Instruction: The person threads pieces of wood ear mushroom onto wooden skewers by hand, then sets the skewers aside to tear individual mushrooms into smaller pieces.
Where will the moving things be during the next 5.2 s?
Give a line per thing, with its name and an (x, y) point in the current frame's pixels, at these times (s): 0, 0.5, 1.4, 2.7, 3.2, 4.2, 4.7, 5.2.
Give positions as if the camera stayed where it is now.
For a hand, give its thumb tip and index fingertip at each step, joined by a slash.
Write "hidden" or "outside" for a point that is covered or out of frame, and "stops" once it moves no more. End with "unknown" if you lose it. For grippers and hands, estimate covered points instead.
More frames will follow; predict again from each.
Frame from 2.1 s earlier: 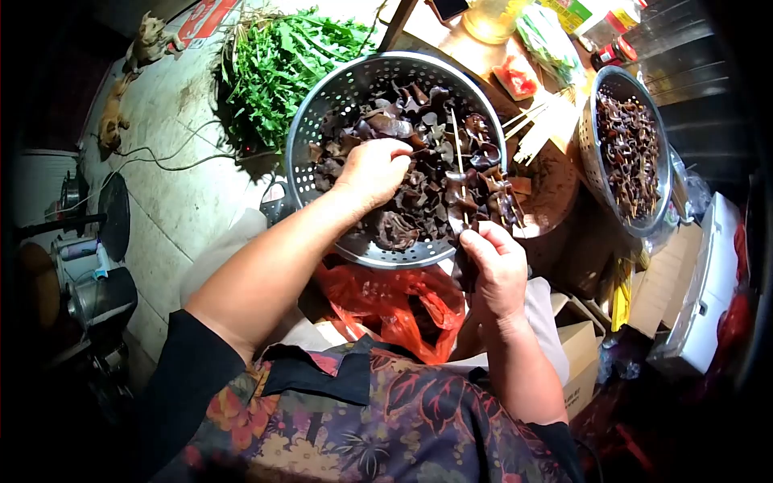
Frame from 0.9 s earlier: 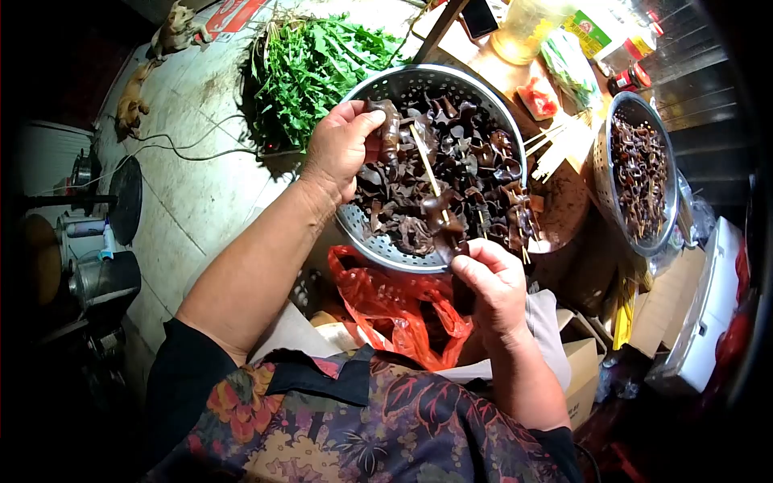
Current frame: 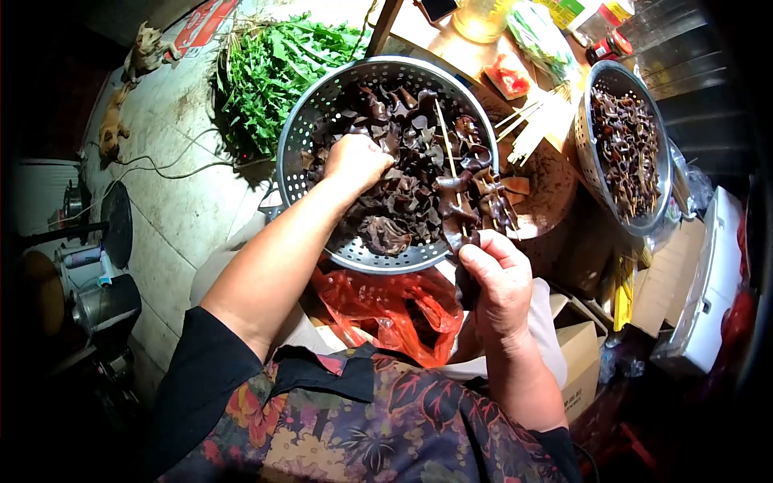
wooden skewer threaded with mushrooms: (458, 203) (408, 217) (404, 223) (398, 225) (402, 221) stops
thin translucent mushroom piece: hidden (359, 102) (362, 115) (365, 141) (369, 145) (369, 155) (370, 160) (380, 169)
left hand: (391, 161)/(375, 162) (361, 131)/(365, 128) (361, 141)/(363, 134) (358, 143)/(356, 123) (371, 150)/(369, 126) (360, 145)/(355, 123) (355, 136)/(360, 128) (370, 154)/(377, 143)
right hand: (466, 246)/(466, 254) (429, 267)/(432, 277) (423, 266)/(428, 272) (416, 268)/(421, 271) stops

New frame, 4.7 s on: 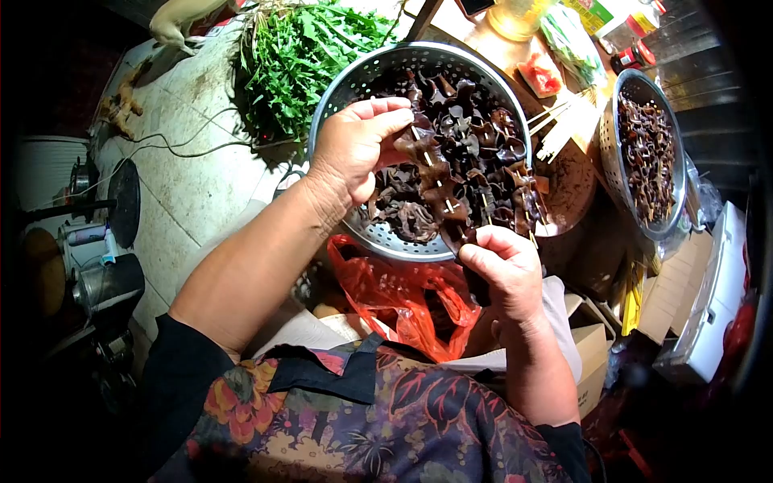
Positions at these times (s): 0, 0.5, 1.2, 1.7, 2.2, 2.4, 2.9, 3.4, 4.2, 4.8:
left hand: (405, 113)/(409, 107) (419, 134)/(424, 124) (402, 116)/(399, 95) (403, 116)/(410, 111) (409, 126)/(419, 123) (402, 118)/(412, 109) (406, 121)/(420, 125) (417, 128)/(427, 122) (451, 191)/(451, 166) (446, 184)/(446, 158)
right hand: (465, 251)/(469, 254) (463, 246)/(469, 251) (463, 252)/(468, 256) (465, 256)/(467, 258) (466, 253)/(471, 258) (466, 253)/(471, 258) (463, 257)/(466, 259) (462, 246)/(466, 252) (459, 235)/(458, 240) (455, 237)/(452, 248)

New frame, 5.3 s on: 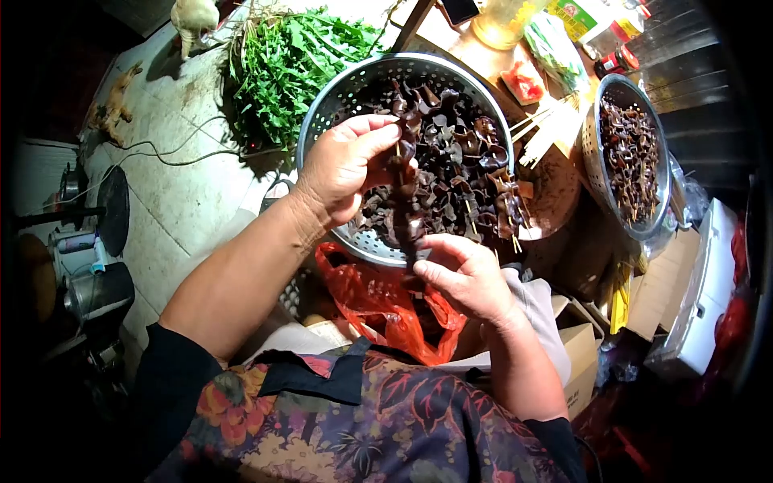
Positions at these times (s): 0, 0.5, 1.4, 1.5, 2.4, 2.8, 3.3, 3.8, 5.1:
wooden skewer threaded with mushrooms: (409, 199) (390, 263) (393, 244) (392, 243) (405, 221) (404, 220) (411, 216) (490, 172) (542, 176)
bunch of mushroom skewers: (504, 203) (504, 203) (504, 203) (504, 203) (504, 203) (504, 203) (504, 203) (504, 203) (539, 174)
thin translucent mushroom piece: (407, 130) (443, 228) (412, 185) (404, 175) (393, 162) (381, 169) (396, 170) (471, 143) hidden
left hand: (393, 128)/(405, 125) (440, 222)/(444, 225) (408, 174)/(415, 159) (404, 168)/(408, 149) (381, 131)/(390, 138) (378, 142)/(386, 154) (389, 142)/(395, 148) (408, 162)/(408, 159) (425, 171)/(434, 162)
right hand: (422, 267)/(422, 249) (461, 228)/(457, 219) (427, 249)/(418, 227) (413, 253)/(408, 235) (417, 269)/(417, 261) (419, 271)/(419, 263) (424, 263)/(425, 256) (504, 202)/(510, 195) (522, 243)/(534, 212)

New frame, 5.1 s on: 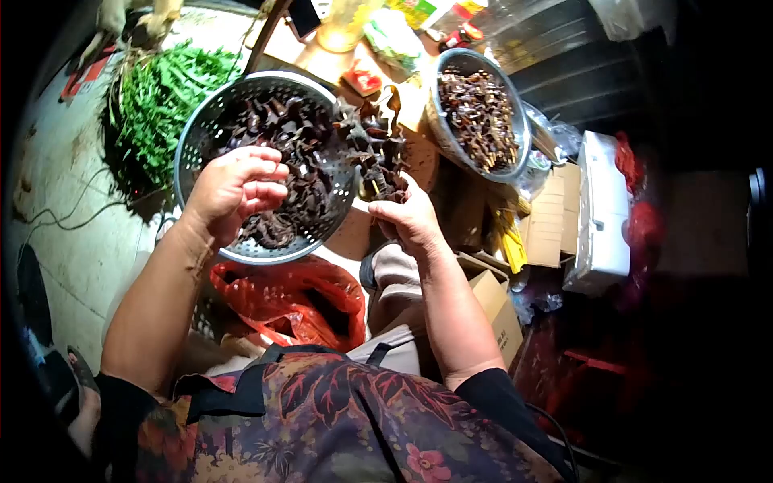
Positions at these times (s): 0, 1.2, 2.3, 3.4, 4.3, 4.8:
bunch of mushroom skewers: (370, 145) (477, 118) stops
dark curled mushroom piece: hidden hidden (291, 203) (248, 212) (307, 172) (306, 157)
left hand: (270, 165)/(277, 157) (223, 139)/(234, 126) (262, 210)/(273, 199) (234, 210)/(241, 197) (247, 192)/(249, 174) (264, 181)/(263, 183)
right hand: (372, 206)/(380, 179) (394, 186)/(401, 162) (311, 218)/(315, 193) (260, 231)/(254, 198) (326, 176)/(318, 162) (308, 192)/(311, 173)

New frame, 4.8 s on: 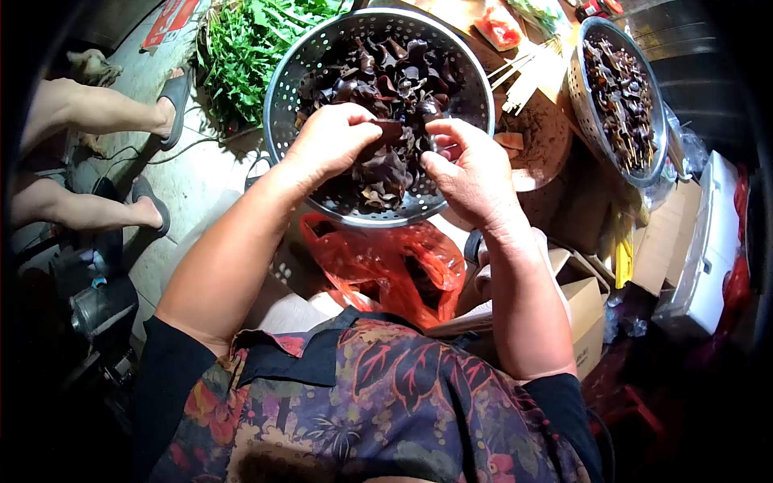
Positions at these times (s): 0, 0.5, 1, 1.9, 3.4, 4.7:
reddish-brown mushroom piece: (386, 130) (403, 135) (389, 145) (399, 170) (389, 136) hidden
left hand: (374, 133)/(373, 134) (391, 143)/(392, 143) (372, 123)/(378, 130) (399, 155)/(399, 168) (372, 133)/(389, 137) (360, 181)/(367, 166)
right hand: (430, 155)/(435, 131) (403, 151)/(403, 142) (409, 169)/(404, 139) (406, 160)/(407, 153) (402, 156)/(406, 130) (395, 188)/(390, 167)

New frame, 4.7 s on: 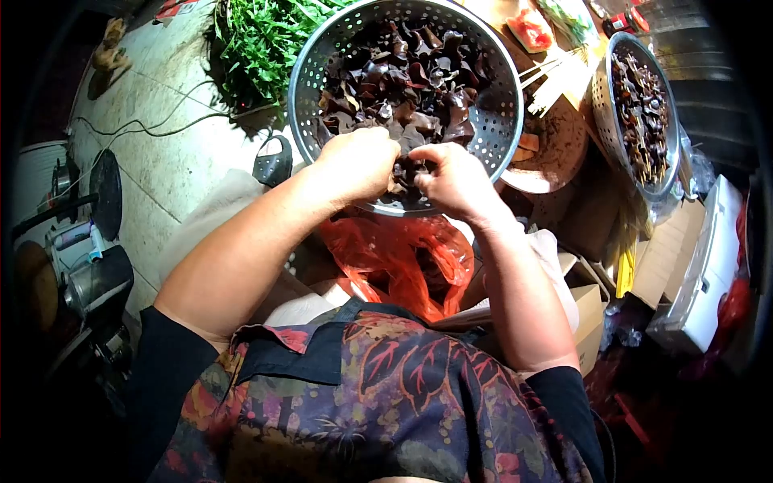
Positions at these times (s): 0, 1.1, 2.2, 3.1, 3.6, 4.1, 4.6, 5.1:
large brown wood ear mushroom: (406, 171) (424, 149) (422, 160) (432, 127) (370, 92) (353, 105) (392, 150) (399, 156)
small brown mushroom piece: hidden hidden hidden hidden (482, 120) (451, 111) stops
left hand: (387, 167)/(394, 152) (427, 126)/(433, 122) (431, 140)/(440, 140) (423, 110)/(434, 107) (367, 72)/(376, 72) (340, 73)/(367, 94) (388, 133)/(401, 151) (395, 139)/(396, 132)
right hand: (421, 177)/(417, 156) (450, 134)/(444, 128) (443, 148)/(442, 143) (463, 124)/(459, 118) (487, 119)/(483, 112) (409, 175)/(408, 155) (400, 138)/(396, 136) (410, 140)/(407, 140)

